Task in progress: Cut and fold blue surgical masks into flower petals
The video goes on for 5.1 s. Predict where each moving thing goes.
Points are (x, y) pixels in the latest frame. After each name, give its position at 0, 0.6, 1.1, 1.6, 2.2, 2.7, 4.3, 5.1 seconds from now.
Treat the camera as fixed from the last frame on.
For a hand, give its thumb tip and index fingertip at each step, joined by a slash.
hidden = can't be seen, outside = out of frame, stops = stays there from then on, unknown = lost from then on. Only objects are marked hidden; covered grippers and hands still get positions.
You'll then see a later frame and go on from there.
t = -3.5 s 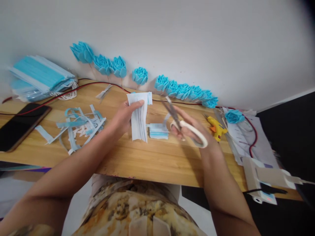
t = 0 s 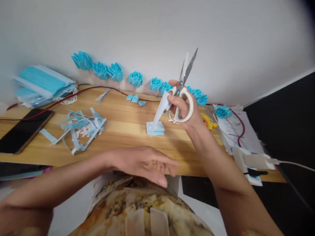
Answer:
white-handled scissors: (181, 89) (182, 102) (173, 112) (164, 120) stops
pleated surgical mask, white side up: (160, 111) (147, 103) (142, 108) (129, 96) (137, 101) (137, 103) (137, 103) (136, 100)
left hand: (166, 187)/(187, 174) (162, 103)/(164, 103) (155, 109)/(150, 118) (144, 97)/(140, 108) (151, 103)/(147, 113) (154, 107)/(152, 117) (153, 106)/(150, 115) (149, 99)/(146, 106)
right hand: (167, 96)/(169, 86) (170, 106)/(173, 98) (162, 115)/(165, 106) (160, 121)/(152, 119) (159, 120)/(152, 117) stops

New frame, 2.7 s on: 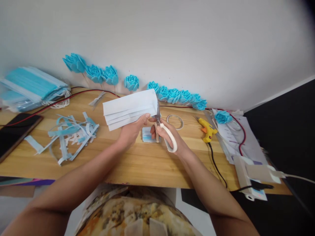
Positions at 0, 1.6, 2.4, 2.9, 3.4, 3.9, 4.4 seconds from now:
left hand: (149, 113)/(147, 124) (148, 112)/(145, 122) (143, 106)/(140, 113) (144, 111)/(141, 118) (147, 113)/(143, 122) (149, 114)/(143, 124) (149, 114)/(143, 123)
right hand: (155, 126)/(149, 121) (155, 126)/(149, 122) (154, 127)/(149, 123) (157, 127)/(150, 123) (157, 126)/(155, 129) (157, 124)/(157, 131) (156, 125)/(158, 132)

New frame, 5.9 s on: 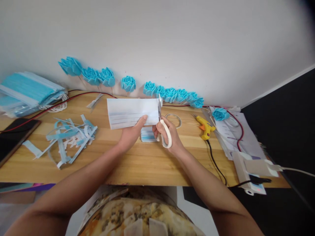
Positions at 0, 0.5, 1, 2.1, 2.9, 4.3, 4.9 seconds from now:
white-handled scissors: (162, 122) (163, 122) (163, 122) (161, 121) (154, 126) (150, 137) (153, 129)
pleated surgical mask, white side up: (133, 113) (135, 114) (135, 114) (132, 108) (119, 99) (114, 95) (126, 101)
left hand: (146, 115)/(143, 116) (148, 116)/(146, 117) (149, 118)/(147, 118) (142, 110)/(140, 106) (138, 107)/(134, 99) (127, 102)/(118, 96) (137, 110)/(131, 104)
right hand: (155, 122)/(155, 127) (156, 122)/(156, 128) (157, 121)/(158, 129) (154, 122)/(156, 129) (148, 128)/(143, 123) (148, 141)/(147, 139) (147, 134)/(149, 131)

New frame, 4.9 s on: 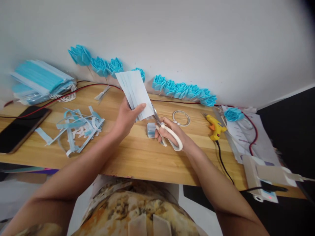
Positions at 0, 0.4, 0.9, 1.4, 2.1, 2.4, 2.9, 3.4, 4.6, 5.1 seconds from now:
pleated surgical mask, white side up: (135, 94) (137, 95) (137, 95) (137, 94) (136, 95) (136, 95) (136, 94) hidden (143, 100) (142, 101)
left hand: (147, 104)/(140, 98) (151, 109)/(144, 100) stops
right hand: (156, 130)/(157, 127) (158, 128)/(157, 125) (159, 128)/(158, 124) (159, 126)/(158, 124) (158, 127)/(159, 124) (156, 127)/(158, 124) (155, 128)/(159, 123) (157, 129)/(157, 121) (159, 126)/(162, 107) (158, 125)/(162, 107)

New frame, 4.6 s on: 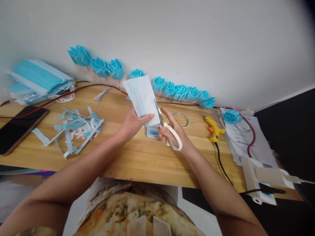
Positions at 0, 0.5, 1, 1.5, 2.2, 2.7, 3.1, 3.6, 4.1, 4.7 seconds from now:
pleated surgical mask, white side up: (142, 101) (142, 102) (142, 102) (140, 104) (142, 107) (145, 111) (146, 113) stops
left hand: (155, 114)/(150, 106) (156, 114)/(151, 106) (156, 114)/(151, 105) (147, 104)/(146, 102) (150, 107)/(147, 105) (152, 109)/(150, 109) (155, 111)/(152, 110) stops

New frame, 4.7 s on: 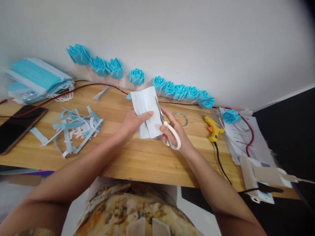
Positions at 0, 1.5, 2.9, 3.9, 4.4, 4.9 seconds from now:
pleated surgical mask, white side up: (147, 113) (147, 120) (148, 120) (152, 125) stops

